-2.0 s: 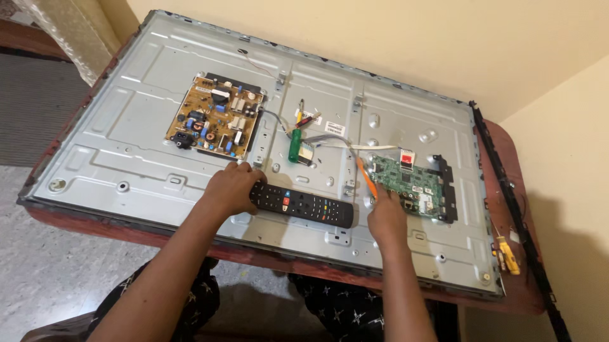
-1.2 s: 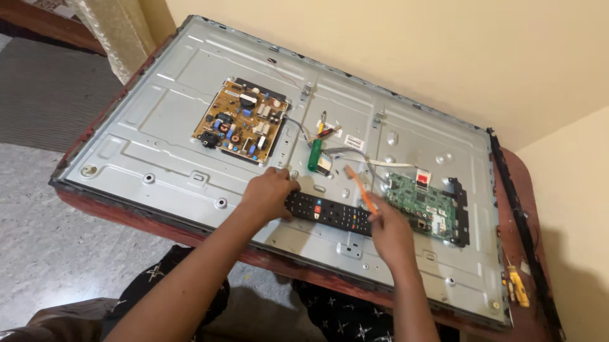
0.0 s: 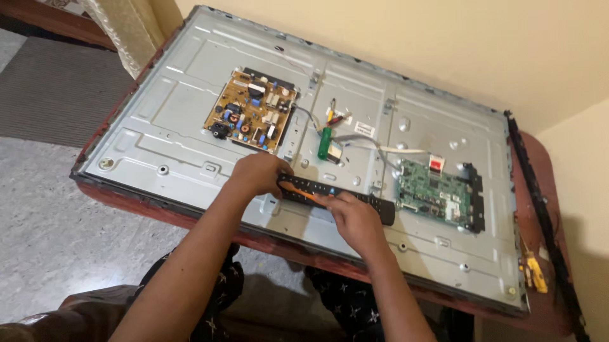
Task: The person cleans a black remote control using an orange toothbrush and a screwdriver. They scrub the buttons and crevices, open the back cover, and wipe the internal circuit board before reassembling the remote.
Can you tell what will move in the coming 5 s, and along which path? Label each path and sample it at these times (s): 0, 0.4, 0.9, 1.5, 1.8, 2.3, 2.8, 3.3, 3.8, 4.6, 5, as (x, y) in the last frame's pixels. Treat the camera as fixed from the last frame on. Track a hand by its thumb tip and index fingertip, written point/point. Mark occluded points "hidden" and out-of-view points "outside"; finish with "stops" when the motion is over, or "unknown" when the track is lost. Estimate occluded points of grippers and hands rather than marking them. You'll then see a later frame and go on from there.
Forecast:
orange toothbrush: (312, 197) (338, 194) (333, 194) (325, 193) (334, 193) (329, 186) (317, 191) (324, 195) (331, 196) (326, 194) (332, 195)
right hand: (334, 209)/(318, 196) (358, 200)/(346, 192) (357, 199)/(336, 192) (353, 200)/(333, 192) (358, 202)/(338, 195) (355, 199)/(333, 186) (340, 203)/(322, 190) (342, 201)/(327, 192) (349, 205)/(331, 194) stops

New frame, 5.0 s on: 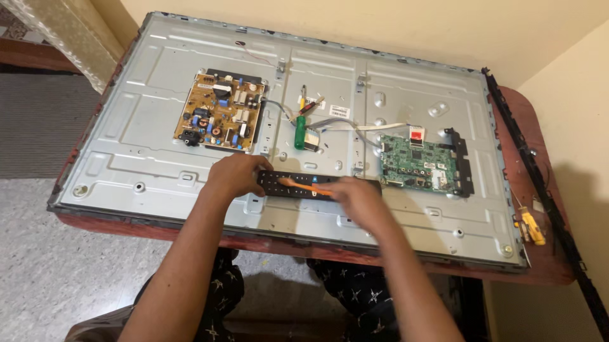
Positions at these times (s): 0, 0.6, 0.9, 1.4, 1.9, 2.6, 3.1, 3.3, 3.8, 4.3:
black remote control: (318, 187) (315, 190) (319, 190) (318, 193) (331, 188) (327, 190) (332, 190) stops
orange toothbrush: (316, 189) (321, 196) (353, 196) (343, 200) (379, 196) (347, 186) (370, 191) (375, 196) (377, 200) (382, 198)
left hand: (260, 198)/(267, 170) (258, 201)/(266, 172) (261, 199)/(269, 171) (262, 202)/(271, 174) (286, 199)/(301, 177) (285, 198)/(302, 172) (288, 201)/(304, 173) (286, 199)/(300, 172) (290, 190)/(303, 174) (287, 191)/(302, 173)
right hand: (335, 197)/(319, 189) (340, 200)/(327, 189) (375, 204)/(362, 194) (358, 204)/(346, 194) (390, 204)/(379, 191) (363, 190)/(354, 184) (391, 200)/(377, 189) (398, 201)/(385, 192) (403, 205)/(392, 197) (405, 202)/(395, 195)

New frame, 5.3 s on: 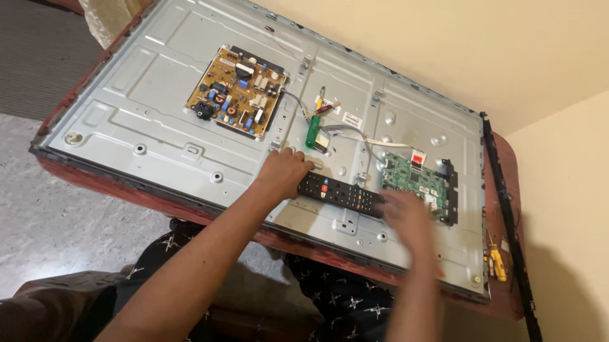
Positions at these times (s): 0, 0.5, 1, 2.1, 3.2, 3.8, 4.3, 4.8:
black remote control: (338, 194) (322, 172) (311, 169) (304, 159) (329, 173) stops
orange toothbrush: (406, 235) (423, 258) stops
black and red pry tool: (324, 109) (324, 109) (324, 109) (352, 113) (367, 175) (363, 175) stops
left hand: (292, 192)/(307, 169) (314, 176)/(312, 125) (322, 148)/(318, 148) (319, 134)/(314, 132) (330, 155)/(326, 151) (336, 161)/(323, 152) stops
right hand: (381, 213)/(383, 189) (325, 200)/(337, 164) (319, 180)/(322, 165) (345, 116)/(354, 110) (352, 173)/(362, 165) (346, 174)/(353, 167) stops

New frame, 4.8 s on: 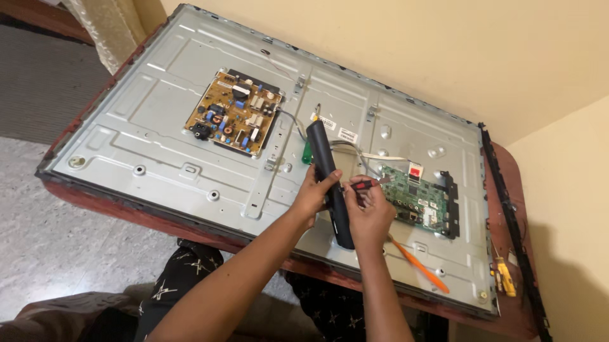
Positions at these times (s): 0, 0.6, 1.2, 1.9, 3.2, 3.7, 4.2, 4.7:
black remote control: (331, 185) (331, 185) (326, 185) (343, 179) (358, 190) (358, 191) (360, 192) (344, 178)
black and red pry tool: (364, 184) (365, 185) (384, 182) (414, 186) (449, 183) (440, 187) (426, 185) (436, 179)
left hand: (338, 173)/(328, 166) (339, 174)/(329, 164) (333, 169)/(326, 163) (360, 186)/(361, 165) (371, 216)/(372, 201) (369, 217)/(372, 201) (371, 218)/(372, 203) (360, 202)/(361, 188)
right hand: (348, 187)/(354, 180) (349, 190)/(354, 183) (374, 190)/(367, 180) (397, 182)/(398, 174) (409, 182)/(423, 168) (402, 187)/(414, 176) (395, 189)/(404, 182) (404, 190)/(410, 171)

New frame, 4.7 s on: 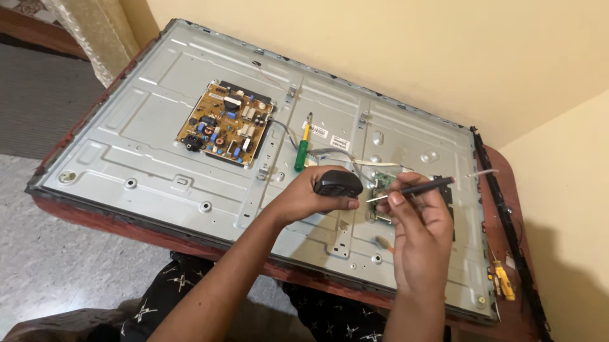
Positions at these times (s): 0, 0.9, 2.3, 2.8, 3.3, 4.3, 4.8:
black remote control: (338, 185) (343, 193) (339, 200) (289, 184) (312, 178) (303, 187) (306, 183)
black and red pry tool: (425, 186) (422, 190) (414, 183) (355, 198) (339, 196) (341, 196) (339, 202)
left hand: (354, 209)/(354, 195) (357, 218)/(361, 200) (354, 228)/(357, 207) (252, 125)/(276, 135) (322, 170)/(308, 155) (320, 199)/(307, 161) (316, 199)/(299, 151)
right hand: (397, 197)/(402, 178) (390, 196)/(414, 180) (387, 196)/(401, 176) (342, 206)/(343, 206) (318, 196)/(321, 200) (345, 205)/(333, 183) (342, 201)/(334, 188)

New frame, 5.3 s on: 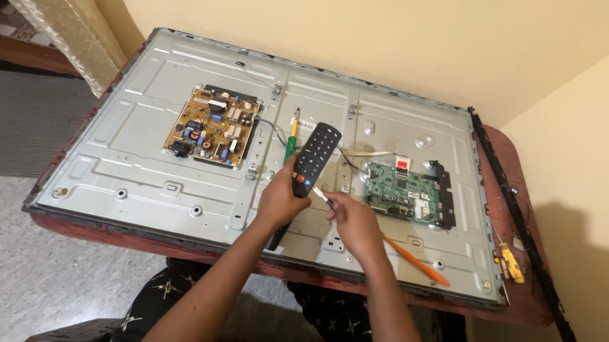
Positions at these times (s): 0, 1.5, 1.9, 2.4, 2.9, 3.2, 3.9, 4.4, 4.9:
black remote control: (302, 181) (306, 184) (311, 190) (316, 194) (309, 188) (306, 187) (300, 188) (301, 189) (306, 192)
black and red pry tool: (332, 204) (351, 201) (341, 196) (344, 197) (340, 197) (339, 193) (354, 203) (353, 205) (356, 192)
perforated remote front cover: hidden hidden hidden (315, 198) (311, 188) (313, 187) (338, 209) (337, 210) (332, 212)
left hand: (308, 202)/(293, 152) (313, 205)/(297, 157) (327, 206)/(306, 163) (307, 174)/(321, 179) (295, 174)/(305, 164) (295, 171)/(305, 165) (295, 173)/(293, 164) (297, 174)/(296, 165) (304, 179)/(303, 169)
right hand: (337, 204)/(327, 194) (344, 202)/(341, 196) (322, 196)/(331, 190) (328, 196)/(336, 191) (320, 196)/(329, 178) (322, 192)/(332, 175) (343, 210)/(353, 182) (351, 216)/(356, 186) (349, 192)/(349, 174)

